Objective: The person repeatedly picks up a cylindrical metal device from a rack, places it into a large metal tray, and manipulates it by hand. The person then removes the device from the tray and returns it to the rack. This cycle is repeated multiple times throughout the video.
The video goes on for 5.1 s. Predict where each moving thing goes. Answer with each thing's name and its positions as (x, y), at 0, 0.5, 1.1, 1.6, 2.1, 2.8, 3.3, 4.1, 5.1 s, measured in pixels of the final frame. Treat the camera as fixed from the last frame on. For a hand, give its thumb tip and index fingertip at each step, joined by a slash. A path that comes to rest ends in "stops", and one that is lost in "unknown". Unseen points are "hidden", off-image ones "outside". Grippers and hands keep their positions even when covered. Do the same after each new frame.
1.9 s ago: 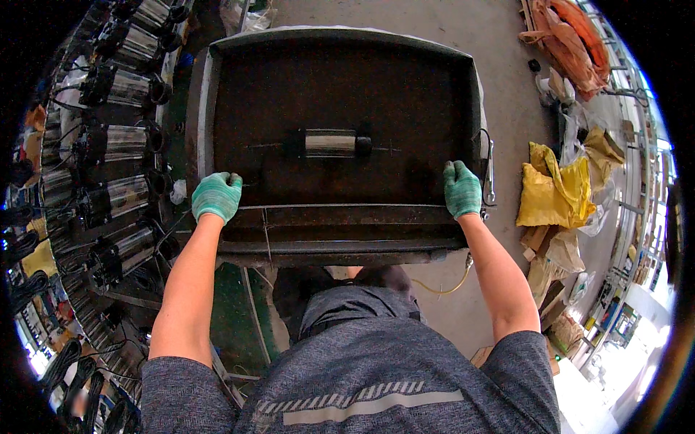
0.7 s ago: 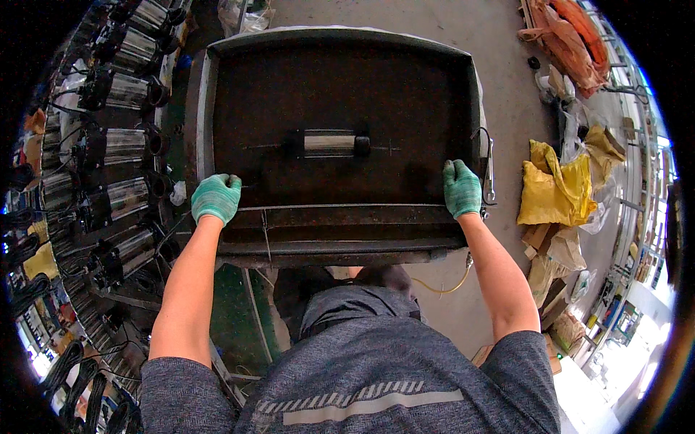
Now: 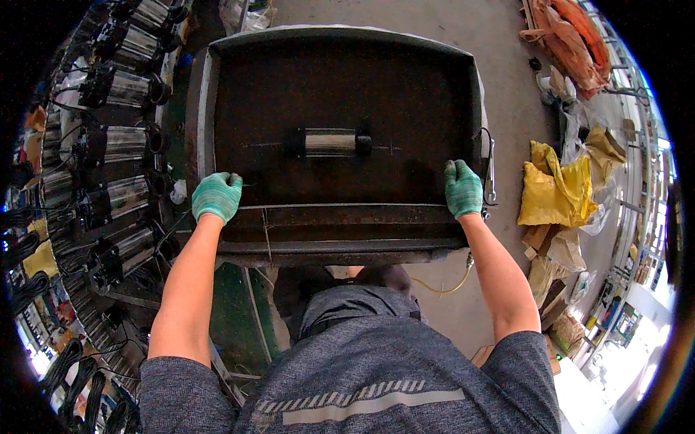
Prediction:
steel cylindrical pump with black ends: (329, 142) (329, 142) (329, 142) (329, 142) (329, 142) (329, 142) (329, 142) (351, 146) (337, 151)
thin metal tube fitting: (387, 148) (387, 148) (387, 148) (387, 148) (387, 148) (387, 148) (387, 148) (395, 151) (384, 168)

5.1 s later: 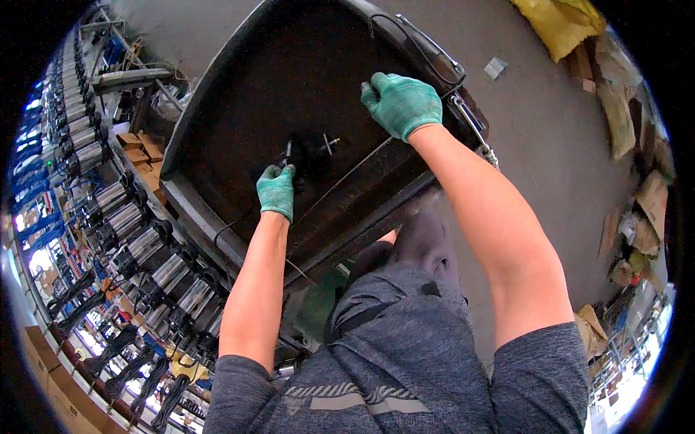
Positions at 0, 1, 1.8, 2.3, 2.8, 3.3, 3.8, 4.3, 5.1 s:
steel cylindrical pump with black ends: (299, 154) (297, 156) (267, 174) (249, 276) (314, 256) (317, 252) (329, 236) (323, 239) (320, 229)
thin metal tube fitting: (329, 143) (329, 147) (294, 165) (277, 303) (368, 228) (367, 245) (374, 244) stops
left hand: (290, 167)/(285, 175) (287, 171)/(284, 178) (248, 193)/(242, 211) (261, 278)/(253, 298) (369, 254)/(342, 250) (254, 285)/(249, 279) (263, 285)/(254, 277) (280, 275)/(275, 262) (271, 255)/(277, 252)
right hand: (367, 85)/(381, 91) (364, 86)/(378, 91) (360, 89)/(373, 84) (310, 239)/(288, 217) (383, 204)/(367, 196) (358, 207)/(352, 187) (330, 227)/(333, 220) (324, 222)/(330, 212) (316, 226)/(324, 215)

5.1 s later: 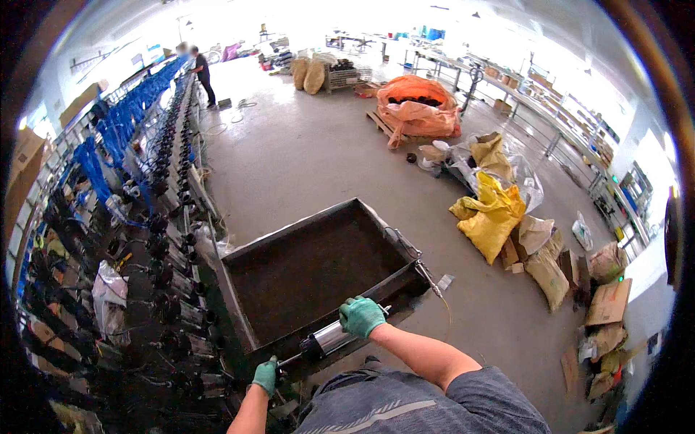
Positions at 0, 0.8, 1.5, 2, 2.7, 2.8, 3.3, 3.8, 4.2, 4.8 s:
left hand: (276, 357)/(279, 361) (278, 363)/(278, 360) (277, 353)/(284, 354) (265, 350)/(278, 360) (311, 360)/(296, 347) (321, 361)/(304, 345) stops
right hand: (343, 315)/(347, 313) (343, 316)/(347, 314) (348, 317)/(353, 316) (347, 312)/(350, 309) (356, 292)/(356, 289) (374, 290)/(376, 285) (387, 316)/(387, 315) (377, 312)/(383, 319) (382, 312)/(371, 311) (378, 315)/(370, 310)

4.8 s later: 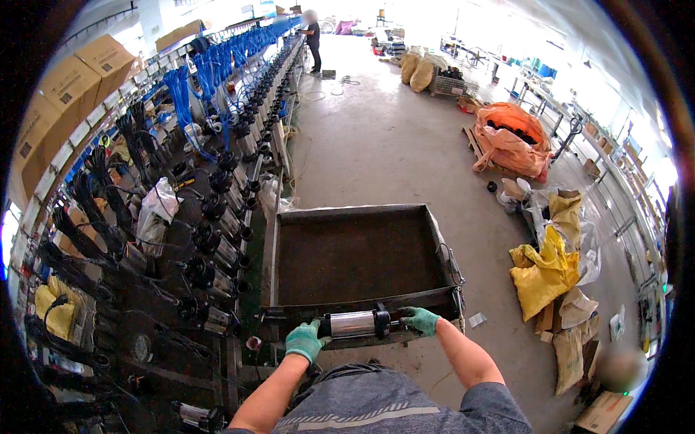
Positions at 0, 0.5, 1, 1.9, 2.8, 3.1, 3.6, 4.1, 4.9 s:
steel cylindrical pump with black ends: (353, 323) (351, 324) (355, 323) (346, 325) (400, 312) (402, 312) (406, 311) (343, 324) (391, 313)
thin metal tube fitting: (399, 320) (399, 322) (404, 319) (422, 309) hidden hidden hidden hidden hidden
left hand: (330, 339)/(316, 324) (330, 341)/(316, 322) (328, 340)/(316, 317) (279, 345)/(275, 338) (367, 307)/(366, 313) (376, 309)/(375, 314) (370, 308)/(371, 312) (277, 323)/(279, 327) (327, 307)/(330, 311)
right hand: (398, 322)/(393, 315) (400, 323)/(393, 317) (404, 311)/(396, 312) (431, 312)/(429, 308) (424, 312)/(423, 309) (425, 314)/(423, 308) (424, 313)/(425, 308) (371, 316)/(374, 307) (417, 310)/(416, 303)

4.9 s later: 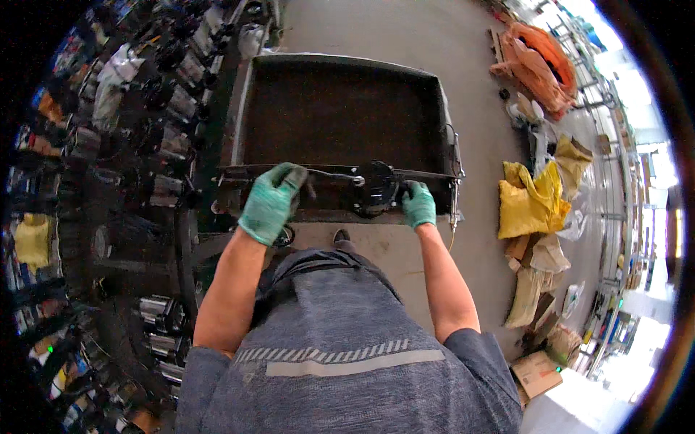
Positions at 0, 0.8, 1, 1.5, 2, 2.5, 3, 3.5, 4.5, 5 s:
steel cylindrical pump with black ends: (376, 189) (325, 189) (332, 188) (332, 186) (327, 184) (331, 184) (330, 184) (331, 186) (155, 266) (151, 271)
coiled black power cable: (139, 229) (139, 229) (136, 216) (103, 239) hidden hidden (21, 260) (22, 240) (36, 244) (43, 246)
left hand: (299, 171)/(302, 177) (160, 217)/(146, 226) (163, 212)/(140, 226) (114, 236)/(106, 234) unknown
right hand: (406, 191)/(406, 182) (360, 179)/(357, 173) (366, 178)/(363, 172) (365, 177)/(362, 170) (362, 175)/(357, 169) (366, 175)/(362, 170) (366, 175)/(361, 169) (364, 178)/(361, 169) (159, 263)/(164, 260) (217, 219)/(223, 218)

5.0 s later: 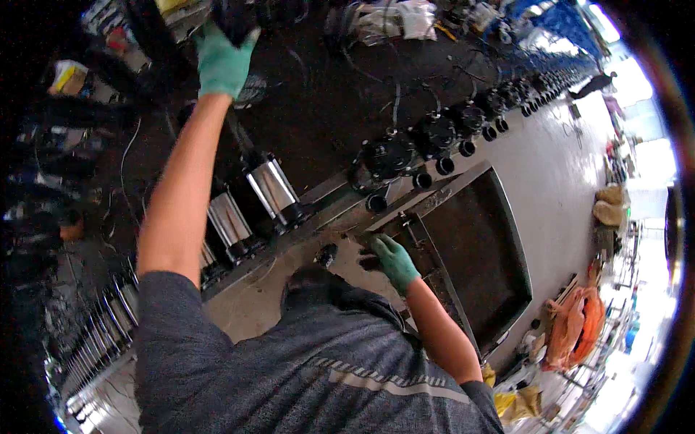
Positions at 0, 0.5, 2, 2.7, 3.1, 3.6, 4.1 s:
steel cylindrical pump with black ends: (372, 174) (377, 168) (423, 293) (418, 281) stops
coiled black power cable: (233, 15) outside hidden hidden hidden hidden hidden
thin metal tube fitting: hidden hidden hidden (454, 361) (453, 343) (440, 327) (439, 329)
left hand: (254, 32)/(211, 16) (390, 121)/(396, 117) (414, 275)/(411, 256) (408, 283)/(409, 258) (408, 283)/(410, 259) (407, 279)/(407, 254) (406, 281)/(407, 250)
right hand: (374, 240)/(368, 238) (427, 304)/(421, 297) (445, 342)/(452, 337) (451, 361)/(450, 362) (454, 353)/(456, 348) (446, 333)/(443, 328) (448, 333)/(437, 332)

